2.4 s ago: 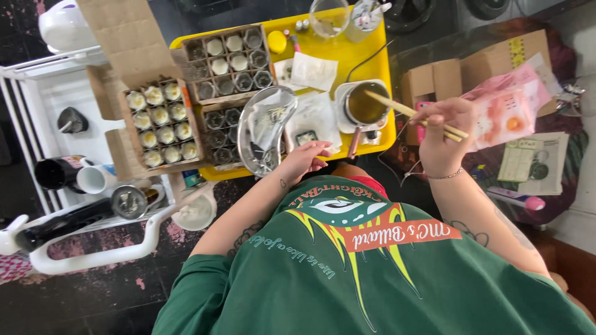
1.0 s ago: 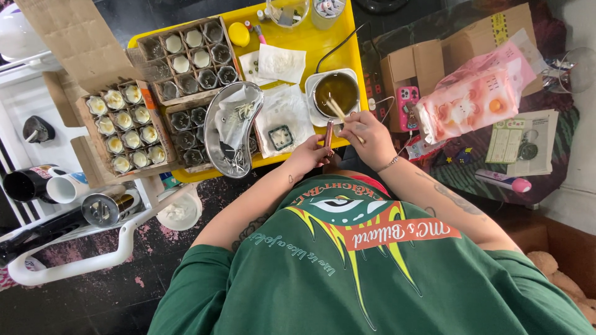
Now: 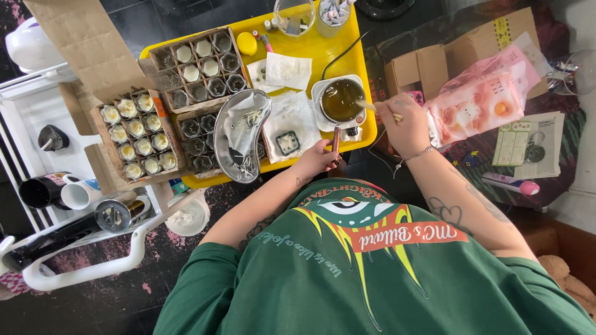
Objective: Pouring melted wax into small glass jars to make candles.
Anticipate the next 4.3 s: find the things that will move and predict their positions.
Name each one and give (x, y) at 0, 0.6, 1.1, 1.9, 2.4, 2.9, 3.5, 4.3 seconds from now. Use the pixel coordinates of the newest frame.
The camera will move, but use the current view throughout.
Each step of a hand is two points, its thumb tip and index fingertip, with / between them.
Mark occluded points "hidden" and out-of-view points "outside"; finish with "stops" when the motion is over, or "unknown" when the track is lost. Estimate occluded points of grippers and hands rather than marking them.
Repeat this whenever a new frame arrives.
pair of wooden chopsticks: (379, 110) (366, 108) (351, 119) (376, 114) (375, 118) (371, 120) (381, 110) (383, 109)
left hand: (337, 154)/(336, 143) (311, 160)/(312, 150) (229, 165)/(219, 162) (235, 164)/(232, 155) stops
right hand: (378, 107)/(378, 106) (372, 99)/(373, 105) (357, 110)/(360, 115) (399, 105)/(396, 109) (393, 114)/(396, 113) (386, 117)/(389, 113) (408, 103)/(404, 106) (401, 105)/(395, 102)

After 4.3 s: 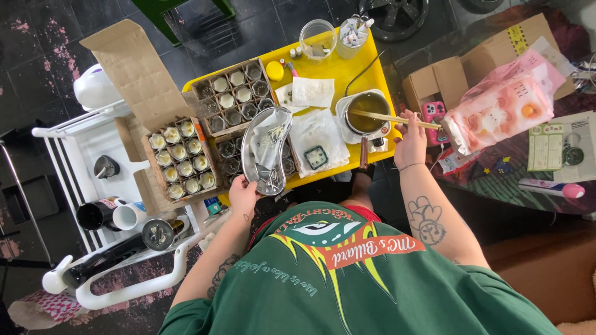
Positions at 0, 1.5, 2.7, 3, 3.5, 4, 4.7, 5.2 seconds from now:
pair of wooden chopsticks: (397, 119) (398, 113) (398, 113) (398, 113) (398, 113) (398, 113) (407, 121) (389, 131)
small steel pot with brown handle: (368, 114) (368, 114) (368, 114) (368, 114) (368, 114) (368, 114) (383, 109) (380, 104)
kidney-shaped steel tray of wicks: (266, 149) (215, 154) (188, 124) (191, 118) (173, 127) stops
left hand: (256, 181)/(253, 174) (189, 188)/(188, 178) (147, 138)/(146, 126) (149, 134)/(147, 124) (192, 131)/(185, 122) (335, 155)/(330, 152) (370, 157)/(372, 154) (369, 156)/(371, 154)
right hand: (415, 114)/(409, 112) (394, 160)/(401, 157) (389, 197)/(389, 197) (385, 196)/(385, 195) (407, 181)/(406, 185) (412, 154)/(412, 149) (410, 125)/(410, 118) (393, 154)/(381, 144)

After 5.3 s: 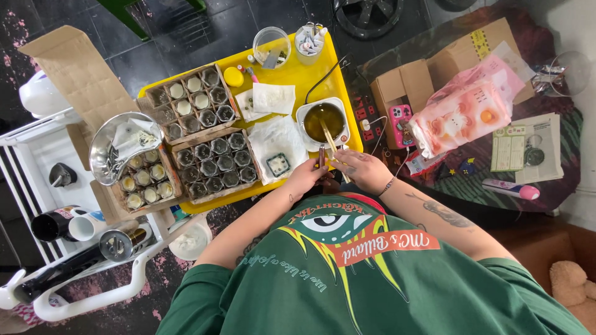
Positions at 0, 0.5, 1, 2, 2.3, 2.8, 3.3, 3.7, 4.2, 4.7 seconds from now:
pair of wooden chopsticks: (335, 151) (354, 152) (359, 128) (359, 129) (368, 126) (356, 125) (353, 125) (369, 124) (356, 129) (360, 122)
right hand: (346, 170)/(331, 162) (366, 166)/(358, 162) (377, 123)/(377, 121) (374, 132)/(374, 129) (388, 129)/(388, 126) (373, 124)/(373, 122) (371, 125)/(372, 123) (389, 126)/(391, 123) (369, 127)/(371, 125) (385, 123)/(388, 121)

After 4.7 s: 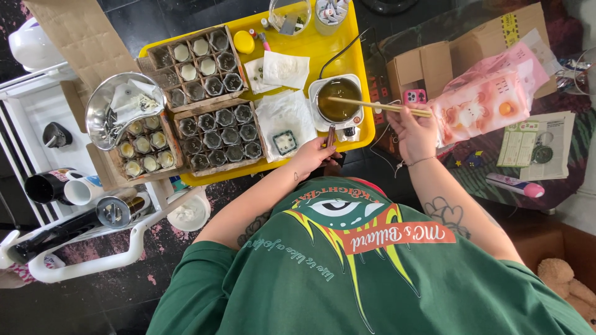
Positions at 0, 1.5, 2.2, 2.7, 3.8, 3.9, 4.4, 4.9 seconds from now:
pair of wooden chopsticks: (379, 106) (372, 106) (376, 102) (364, 129) (359, 95) (358, 95) (339, 116) (361, 71)
left hand: (334, 147)/(337, 144) (334, 148)/(337, 144) (333, 148)/(337, 142) (332, 149)/(336, 143) (332, 147)/(336, 143) (332, 146)/(335, 143) (330, 143)/(333, 140) (323, 134)/(330, 141)
right hand: (405, 109)/(408, 107) (393, 105)/(401, 102) (386, 106)/(392, 103) (370, 134)/(375, 131) (365, 100)/(366, 93) (363, 103)/(361, 95) (344, 121)/(341, 115) (365, 64)/(366, 60)

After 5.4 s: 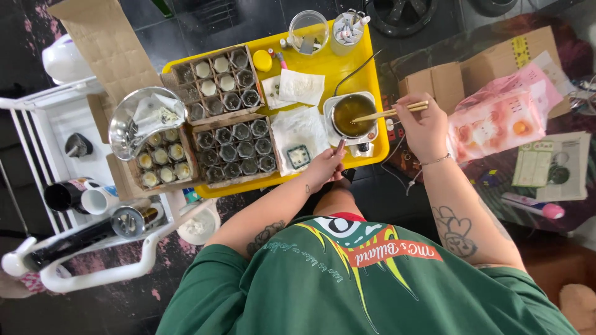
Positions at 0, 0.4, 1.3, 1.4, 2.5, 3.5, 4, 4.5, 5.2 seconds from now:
pair of wooden chopsticks: (389, 113) (393, 123) (372, 127) (372, 129) (391, 139) (392, 141) (352, 154) (286, 153) (235, 150)
small steel pot with brown handle: (354, 116) (360, 125) (345, 124) (343, 124) (350, 120) (343, 115) (304, 130) (247, 140) (228, 138)
left hand: (342, 152)/(348, 157) (344, 168)/(347, 165) (325, 156)/(329, 157) (321, 151)/(328, 155) (333, 151)/(340, 156) (329, 147)/(330, 151) (293, 166)/(295, 172) (250, 175)/(253, 179) (237, 170)/(239, 175)
right hand: (398, 108)/(401, 103) (405, 114)/(407, 108) (374, 125)/(375, 119) (372, 129)/(373, 124) (397, 140)/(396, 137) (405, 143)/(410, 140) (364, 155)/(365, 152) (292, 152)/(288, 147) (234, 151)/(227, 148)

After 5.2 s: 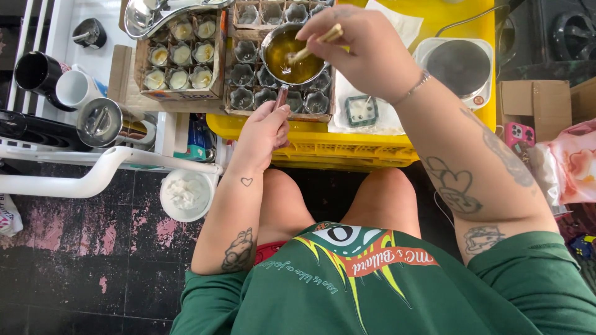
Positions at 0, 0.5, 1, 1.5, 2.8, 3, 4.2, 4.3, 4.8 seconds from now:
pair of wooden chopsticks: (317, 45) (335, 41) (336, 42) (336, 44) (340, 42) (346, 38) (343, 63) stops
small steel pot with brown handle: (293, 54) (284, 55) (283, 54) (285, 55) (289, 56) (290, 56) (277, 75) stops
left hand: (285, 107)/(285, 115) (281, 104)/(280, 111) (280, 102)/(280, 108) (281, 102)/(280, 108) (281, 101)/(279, 109) (278, 101)/(278, 108) (268, 123)/(271, 125) stops
right hand: (314, 46)/(307, 36) (332, 38)/(329, 30) (334, 38)/(330, 31) (335, 40)/(331, 34) (345, 39)/(340, 34) (355, 35)/(352, 29) (352, 56)/(351, 47) stops

